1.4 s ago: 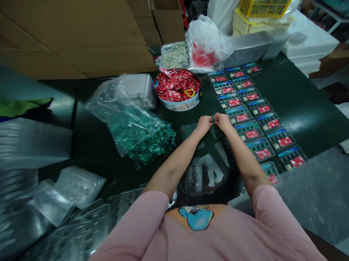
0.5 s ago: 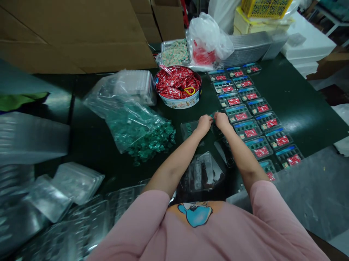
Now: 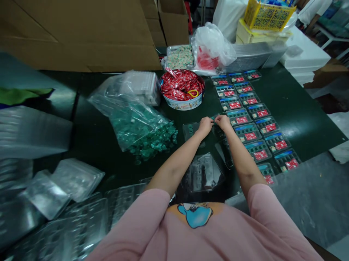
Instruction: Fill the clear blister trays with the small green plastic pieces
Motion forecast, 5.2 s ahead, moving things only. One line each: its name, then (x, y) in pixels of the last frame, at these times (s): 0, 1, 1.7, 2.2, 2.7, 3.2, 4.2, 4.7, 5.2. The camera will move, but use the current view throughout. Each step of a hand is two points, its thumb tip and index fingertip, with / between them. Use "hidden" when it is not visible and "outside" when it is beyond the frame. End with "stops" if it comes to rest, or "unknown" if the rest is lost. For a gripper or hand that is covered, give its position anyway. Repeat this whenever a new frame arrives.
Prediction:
small green plastic piece: hidden hidden (204, 133) (207, 132) (207, 132) (209, 132) (217, 123) (215, 125) hidden
left hand: (212, 124)/(214, 124) (177, 143)/(178, 144) (204, 137)/(203, 132) (208, 131)/(205, 130) (208, 132)/(206, 129) (207, 133)/(208, 127) (217, 126)/(217, 124) (216, 128)/(218, 129) (180, 140)/(179, 142)
right hand: (216, 121)/(214, 121) (215, 121)/(215, 120) (204, 134)/(204, 132) (207, 134)/(207, 135) (208, 133)/(207, 135) (212, 131)/(211, 133) (219, 124)/(216, 124) (217, 124)/(214, 124) (214, 127)/(214, 127)

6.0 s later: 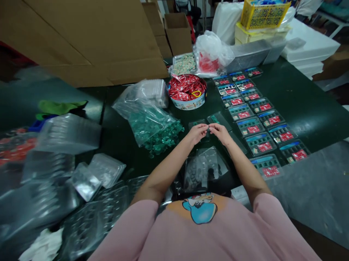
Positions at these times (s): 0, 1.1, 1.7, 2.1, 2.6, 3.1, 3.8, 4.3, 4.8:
small green plastic piece: (208, 128) (222, 121) (221, 124) (219, 125) hidden hidden hidden hidden hidden
small green plastic piece: hidden hidden hidden hidden hidden (191, 125) (207, 128) (219, 123) (217, 128)
left hand: (210, 126)/(207, 127) (223, 123)/(220, 119) (219, 126)/(220, 125) (217, 127)/(219, 124) (185, 134)/(189, 131) (189, 129)/(191, 125) (208, 131)/(205, 129) (218, 122)/(217, 120) (216, 130)/(216, 126)
right hand: (209, 128)/(208, 127) (222, 120)/(224, 121) (222, 124)/(220, 125) (220, 127)/(219, 125) (217, 128)/(216, 128) (204, 128)/(202, 126) (208, 129)/(208, 131) (219, 123)/(220, 125) (219, 129)/(218, 128)

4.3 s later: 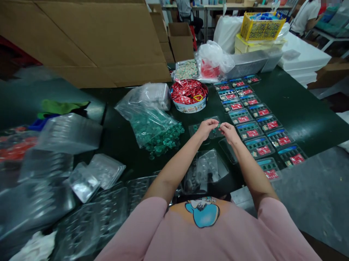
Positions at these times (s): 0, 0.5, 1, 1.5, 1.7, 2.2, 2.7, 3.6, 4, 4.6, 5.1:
clear blister tray: (197, 133) (197, 133) (197, 133) (197, 133) (197, 133) (202, 133) (205, 130) (205, 126) stops
clear blister tray: (214, 127) (214, 127) (214, 125) (214, 125) (214, 127) (215, 120) (219, 119) stops
small green plastic piece: (219, 125) (217, 131) (216, 131) (214, 132) (214, 134) hidden hidden hidden hidden hidden hidden
left hand: (219, 125)/(218, 123) (216, 133)/(217, 129) (211, 134)/(216, 131) (216, 136)/(216, 134) (213, 137)/(215, 133) (198, 142)/(198, 137) (202, 131)/(205, 129) (176, 147)/(179, 143) (187, 150)/(190, 146) (172, 149)/(175, 148) (178, 142)/(180, 139)
right hand: (220, 126)/(220, 127) (220, 132)/(218, 131) (219, 131)/(216, 132) (216, 133)/(215, 132) (216, 135)/(215, 134) (217, 127)/(217, 123) (225, 133)/(223, 130) (223, 146)/(218, 142) (227, 142)/(223, 139) (180, 146)/(178, 145) (179, 139)/(180, 139)

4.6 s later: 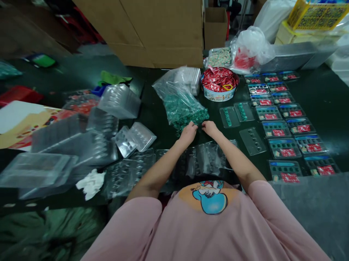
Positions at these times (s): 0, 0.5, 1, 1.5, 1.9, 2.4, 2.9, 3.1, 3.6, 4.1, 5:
small green plastic piece: hidden (205, 122) (194, 118) (230, 120) (250, 125) (250, 130) hidden hidden hidden hidden hidden
small green plastic piece: hidden hidden hidden (244, 122) (271, 127) (270, 127) (260, 130) (260, 129) (258, 127) (253, 126) (249, 130)
left hand: (196, 130)/(198, 130) (203, 123)/(205, 121) (194, 118)/(193, 116) (230, 123)/(231, 120) (249, 127)/(251, 125) (250, 132)/(251, 131) (254, 135)/(253, 134) (253, 135)/(251, 134) (248, 128)/(251, 126) (253, 127)/(253, 124) (246, 129)/(249, 130)
right hand: (202, 129)/(200, 127) (204, 122)/(205, 121) (201, 130)/(196, 127) (245, 121)/(243, 120) (275, 125)/(272, 124) (274, 124)/(271, 125) (263, 126)/(261, 127) (264, 125)/(261, 127) (259, 126)/(260, 125) (255, 126)/(254, 125) (252, 131)/(249, 129)

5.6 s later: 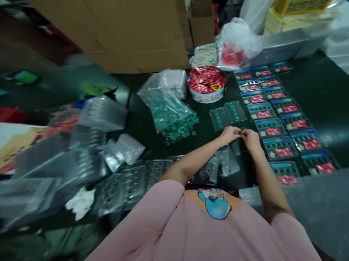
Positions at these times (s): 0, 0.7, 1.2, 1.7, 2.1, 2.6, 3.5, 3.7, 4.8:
small green plastic piece: hidden (213, 129) (228, 130) (223, 130) (224, 130) (221, 130) (175, 149) (162, 154) (246, 130)
left hand: (238, 135)/(241, 132) (212, 132)/(214, 128) (229, 134)/(228, 128) (224, 130)/(223, 127) (225, 130)/(224, 129) (223, 129)/(222, 128) (162, 153)/(163, 150) (157, 154)/(158, 150) (246, 131)/(245, 128)
right hand: (241, 135)/(239, 134) (227, 133)/(226, 130) (229, 133)/(230, 131) (233, 128)/(232, 127) (228, 130)/(226, 130) (238, 127)/(243, 127) outside outside (246, 129)/(249, 128)

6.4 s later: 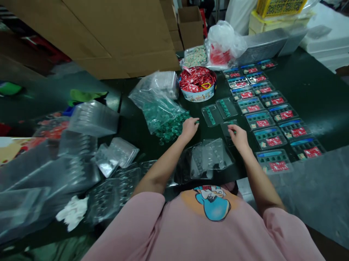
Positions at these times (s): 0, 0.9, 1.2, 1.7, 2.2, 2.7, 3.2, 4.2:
small green plastic piece: (197, 122) (241, 125) (241, 128) (239, 135) (236, 135) hidden hidden hidden
small green plastic piece: hidden hidden hidden hidden hidden hidden (226, 130) (239, 137)
left hand: (199, 124)/(200, 121) (243, 125)/(239, 123) (241, 129)/(240, 127) (237, 135)/(240, 135) (236, 136)/(239, 137) (191, 126)/(195, 128) (224, 133)/(226, 128) (238, 141)/(241, 138)
right hand: (229, 130)/(227, 127) (242, 124)/(245, 125) (240, 128)/(243, 128) (241, 135)/(240, 133) (237, 138)/(236, 135) (235, 137)/(236, 135) (230, 134)/(226, 127) (249, 134)/(247, 131)

